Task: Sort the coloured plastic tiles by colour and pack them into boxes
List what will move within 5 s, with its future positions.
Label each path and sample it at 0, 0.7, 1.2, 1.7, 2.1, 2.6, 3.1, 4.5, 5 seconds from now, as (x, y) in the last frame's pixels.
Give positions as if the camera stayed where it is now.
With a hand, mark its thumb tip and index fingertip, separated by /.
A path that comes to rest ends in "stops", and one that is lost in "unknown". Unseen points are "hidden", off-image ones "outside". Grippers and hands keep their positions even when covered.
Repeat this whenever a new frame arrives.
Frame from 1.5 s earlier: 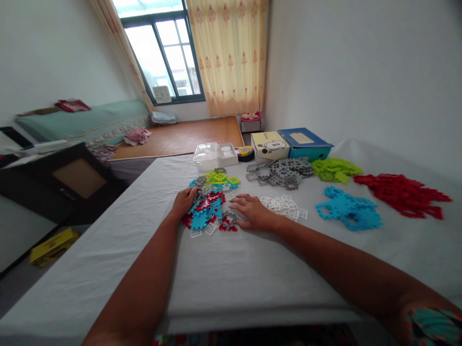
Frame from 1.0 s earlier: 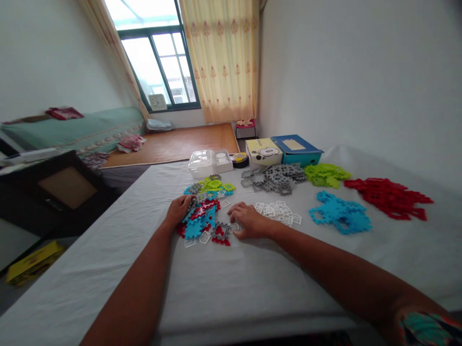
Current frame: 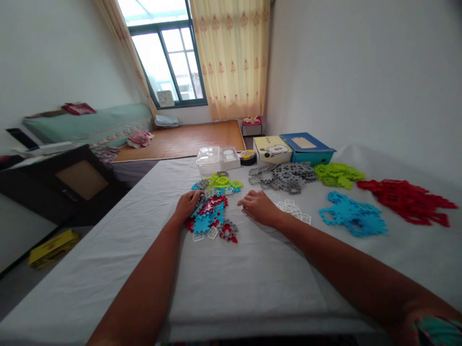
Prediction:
grey square frame tile: (229, 228) (229, 228) (226, 233) (230, 211) (233, 207) stops
red frame tile: (229, 235) (229, 235) (225, 236) (231, 222) (233, 221) (233, 221) (237, 220) (410, 177) hidden
right hand: (243, 211)/(237, 206) (255, 211)/(251, 209) (231, 240)/(223, 232) (231, 225)/(226, 214) (223, 253)/(222, 249) (223, 252)/(226, 247) (242, 217)/(240, 210) (411, 175)/(414, 174) (263, 207)/(258, 202)

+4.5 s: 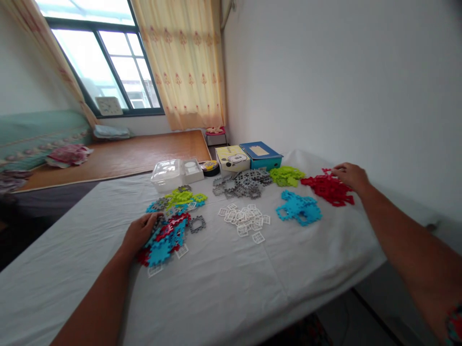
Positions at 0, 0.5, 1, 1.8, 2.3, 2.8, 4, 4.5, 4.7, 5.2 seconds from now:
grey square frame tile: (197, 224) (197, 224) (207, 212) hidden hidden hidden hidden hidden hidden hidden
red window tile: hidden hidden hidden (178, 227) (199, 220) (219, 213) (241, 219) (243, 219) (259, 207) hidden
solid red tile: hidden hidden hidden hidden hidden (183, 225) (233, 203) (238, 213) (251, 201) hidden
right hand: (330, 171)/(332, 171) (227, 220)/(222, 215) (208, 210)/(214, 211) (186, 235)/(176, 227) (196, 220)/(193, 218) (216, 208)/(214, 209) (229, 199)/(225, 201) (240, 213)/(239, 210) (256, 200)/(256, 197) (340, 171)/(341, 176)

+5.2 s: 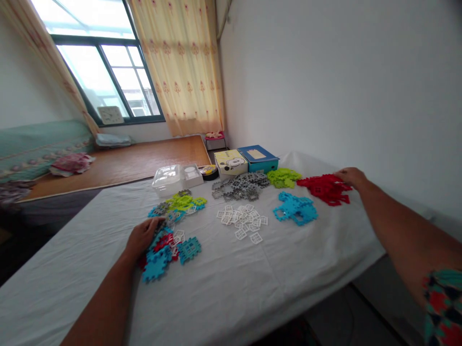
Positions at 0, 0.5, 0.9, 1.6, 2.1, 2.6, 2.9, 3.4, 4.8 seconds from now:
red frame tile: hidden hidden (181, 240) (193, 226) (328, 178) hidden hidden hidden hidden
green open tile: hidden hidden hidden hidden hidden hidden (181, 206) (188, 224) (280, 175)
left hand: (159, 220)/(165, 220) (158, 221)/(165, 220) (167, 215)/(175, 213) (157, 219)/(165, 220) (153, 214)/(141, 201) (150, 218)/(144, 209) (153, 218)/(157, 213) (151, 217)/(159, 215) (156, 218)/(163, 218)
right hand: (336, 171)/(337, 176) (308, 187)/(303, 183) (261, 187)/(258, 182) (195, 224)/(191, 223) (328, 171)/(327, 172) (212, 200)/(207, 192) (193, 213)/(189, 208) (201, 214)/(192, 209) (279, 164)/(280, 163)

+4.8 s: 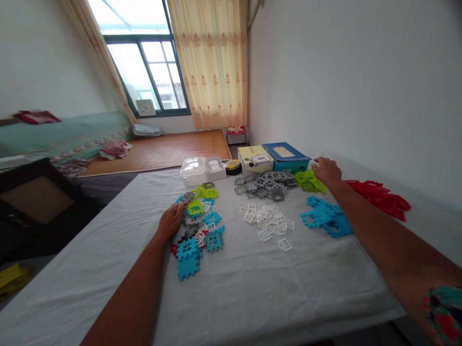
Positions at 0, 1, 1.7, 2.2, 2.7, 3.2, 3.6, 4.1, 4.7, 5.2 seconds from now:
green tile with round hole: (195, 208) (217, 217) (275, 177) (275, 177) (274, 174) hidden hidden hidden hidden hidden
solid green tile: hidden hidden hidden hidden hidden (211, 199) (204, 197) (205, 205) (224, 223) (224, 223)
green frame tile: hidden hidden hidden hidden hidden hidden hidden (210, 198) (258, 214) (323, 176)
right hand: (311, 164)/(312, 162) (219, 219)/(212, 216) (235, 180)/(232, 179) (209, 195)/(206, 191) (272, 179)/(272, 170) (250, 186)/(246, 179) (213, 206)/(198, 190) (212, 207)/(208, 199) (253, 202)/(249, 198) (329, 173)/(319, 166)

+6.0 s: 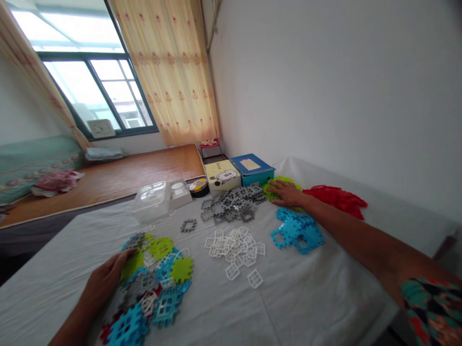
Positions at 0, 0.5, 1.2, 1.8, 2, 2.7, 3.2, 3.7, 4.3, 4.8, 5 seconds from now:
solid green tile: (182, 270) (182, 270) (182, 270) (182, 270) (182, 270) (182, 270) (182, 270) (185, 276) (277, 186) hidden hidden
green plastic tile: (160, 248) (160, 248) (160, 248) (160, 248) (164, 244) (287, 182) hidden hidden hidden hidden hidden
left hand: (128, 253)/(136, 252) (129, 253)/(135, 253) (131, 254)/(138, 252) (130, 255)/(143, 254) (130, 254)/(142, 255) (129, 254)/(138, 255) (132, 254)/(141, 255) (132, 255)/(141, 255) (131, 254)/(141, 256) (127, 254)/(139, 253) (136, 255)/(145, 257)
right hand: (274, 201)/(267, 190) (293, 198)/(286, 192) (283, 175)/(281, 172) (160, 263)/(153, 245) (163, 255)/(158, 244) (287, 178)/(289, 178) (263, 188)/(261, 178) (190, 284)/(178, 277) (278, 188)/(274, 182) (254, 191)/(251, 189) (194, 239)/(190, 240)

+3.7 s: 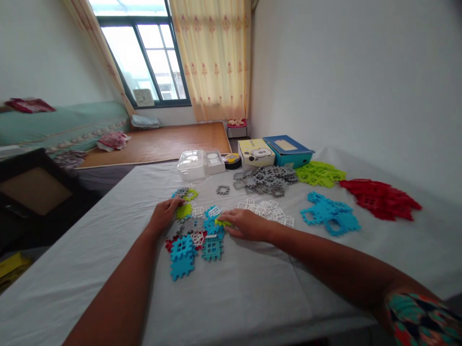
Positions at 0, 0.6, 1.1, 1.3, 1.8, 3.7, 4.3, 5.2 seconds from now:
solid green tile: (222, 223) (311, 170) hidden hidden hidden hidden hidden hidden
green frame tile: (191, 194) (191, 194) (191, 194) (191, 194) (191, 194) (329, 169) hidden hidden
left hand: (181, 199)/(185, 203) (181, 198)/(185, 202) (178, 197)/(183, 201) (184, 200)/(188, 204) (171, 196)/(178, 197) (173, 197)/(178, 198) (177, 198)/(183, 201) (178, 199)/(185, 201)
right hand: (226, 229)/(217, 222) (312, 172)/(308, 165) (287, 170)/(284, 168) (230, 199)/(225, 199) (189, 199)/(191, 191) (327, 155)/(332, 153) (258, 224)/(250, 207) (237, 202)/(237, 203)

